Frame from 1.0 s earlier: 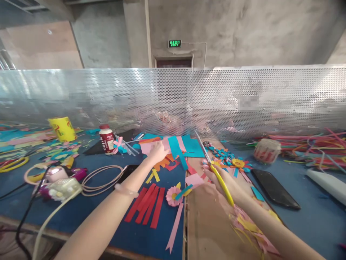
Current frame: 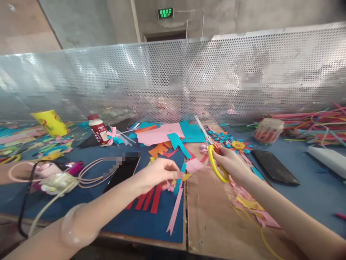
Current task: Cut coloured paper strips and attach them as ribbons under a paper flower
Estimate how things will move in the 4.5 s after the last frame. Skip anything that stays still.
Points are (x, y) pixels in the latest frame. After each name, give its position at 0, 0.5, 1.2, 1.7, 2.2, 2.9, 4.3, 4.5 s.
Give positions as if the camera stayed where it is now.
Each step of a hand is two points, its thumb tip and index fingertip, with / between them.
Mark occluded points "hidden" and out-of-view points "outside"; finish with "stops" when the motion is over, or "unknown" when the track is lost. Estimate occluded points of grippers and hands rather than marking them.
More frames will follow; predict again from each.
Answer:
scissors with yellow and red handles: (210, 144) (209, 146) (208, 147) (207, 147) (207, 148) (216, 141) (218, 137) (211, 138)
narrow teal paper strip: (180, 178) (177, 206) (177, 209) (177, 208) (177, 209) (177, 210) (169, 148) (183, 137)
left hand: (187, 175)/(179, 176) (184, 202)/(174, 197) (173, 219)/(180, 206) (172, 219)/(180, 205) (172, 219)/(181, 204) (165, 225)/(180, 208) (163, 152)/(169, 148) (182, 147)/(184, 136)
right hand: (211, 154)/(213, 157) (208, 155)/(211, 158) (208, 156)/(212, 158) (208, 156)/(210, 158) (207, 156)/(209, 157) (213, 151)/(214, 153) (215, 146)/(218, 150) (212, 150)/(213, 150)

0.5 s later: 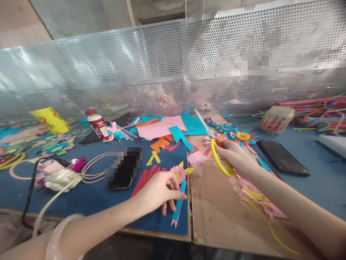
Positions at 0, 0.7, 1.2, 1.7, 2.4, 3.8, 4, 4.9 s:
scissors with yellow and red handles: (212, 138) (211, 139) (210, 139) (210, 140) (219, 133) (222, 128) (214, 129) (196, 139)
narrow teal paper strip: (180, 199) (180, 202) (180, 201) (180, 202) (180, 203) (170, 141) (185, 129) (191, 136)
left hand: (188, 196)/(177, 190) (176, 212)/(183, 199) (175, 212)/(184, 199) (175, 212)/(184, 197) (169, 219)/(183, 201) (163, 145)/(170, 141) (184, 140)/(186, 128) (192, 162)/(189, 134)
right hand: (211, 147)/(214, 150) (211, 148)/(215, 151) (211, 149)/(213, 151) (210, 148)/(212, 150) (217, 142)/(218, 145) (219, 137)/(222, 141) (215, 142)/(217, 142) (199, 159)/(209, 160)

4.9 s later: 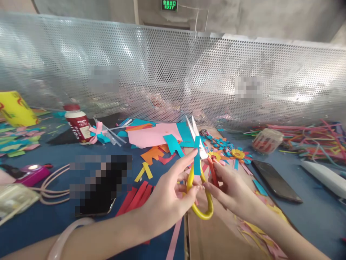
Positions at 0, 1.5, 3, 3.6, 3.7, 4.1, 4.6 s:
scissors with yellow and red handles: (202, 159) (201, 157) (196, 160) (195, 160) (195, 159) (195, 157) (203, 161)
narrow teal paper strip: (197, 155) (197, 155) (200, 166) (199, 166) (197, 165) (198, 164) (216, 177)
left hand: (198, 189)/(196, 154) (182, 181)/(195, 154) (183, 193)/(202, 167) (183, 194)/(198, 166) (184, 195)/(196, 165) (184, 199)/(194, 166) (205, 217)/(213, 177)
right hand: (204, 183)/(214, 184) (206, 185)/(204, 166) (202, 190)/(200, 170) (203, 190)/(202, 168) (204, 188)/(202, 168) (207, 188)/(208, 168) (201, 184)/(202, 165)

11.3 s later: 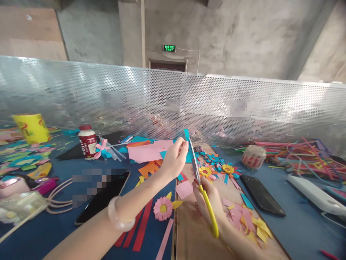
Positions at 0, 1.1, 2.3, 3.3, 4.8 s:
narrow teal paper strip: (188, 139) (188, 143) (189, 146) stops
right hand: (192, 185)/(197, 192) (189, 184)/(191, 188) (189, 185)/(193, 188) (191, 181)/(196, 189) (191, 182)/(197, 192)

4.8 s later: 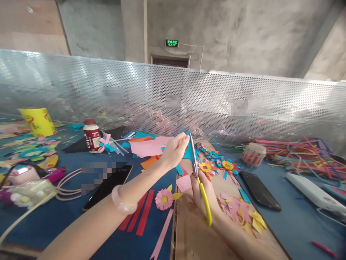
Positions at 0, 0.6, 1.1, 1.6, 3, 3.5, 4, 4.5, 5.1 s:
scissors with yellow and red handles: (197, 176) (196, 175) (196, 174) (198, 173) (211, 156) (215, 166) (202, 173) (199, 176) (200, 177)
narrow teal paper strip: (189, 142) (189, 142) (189, 142) (186, 138) (224, 195) (189, 138) (185, 136) (187, 139) (189, 140)
left hand: (189, 136)/(183, 147) (189, 135)/(183, 146) (190, 137)/(184, 147) (188, 133)/(185, 143) (225, 177)/(225, 186) (191, 133)/(189, 134) (186, 131)/(183, 130) (190, 136)/(182, 133) (192, 138)/(183, 135)
right hand: (191, 175)/(196, 184) (188, 178)/(191, 182) (189, 175)/(193, 181) (192, 174)/(196, 184) (204, 173)/(210, 157) (206, 166)/(203, 179) (196, 177)/(198, 192) (193, 181)/(194, 191) (193, 180)/(197, 197)

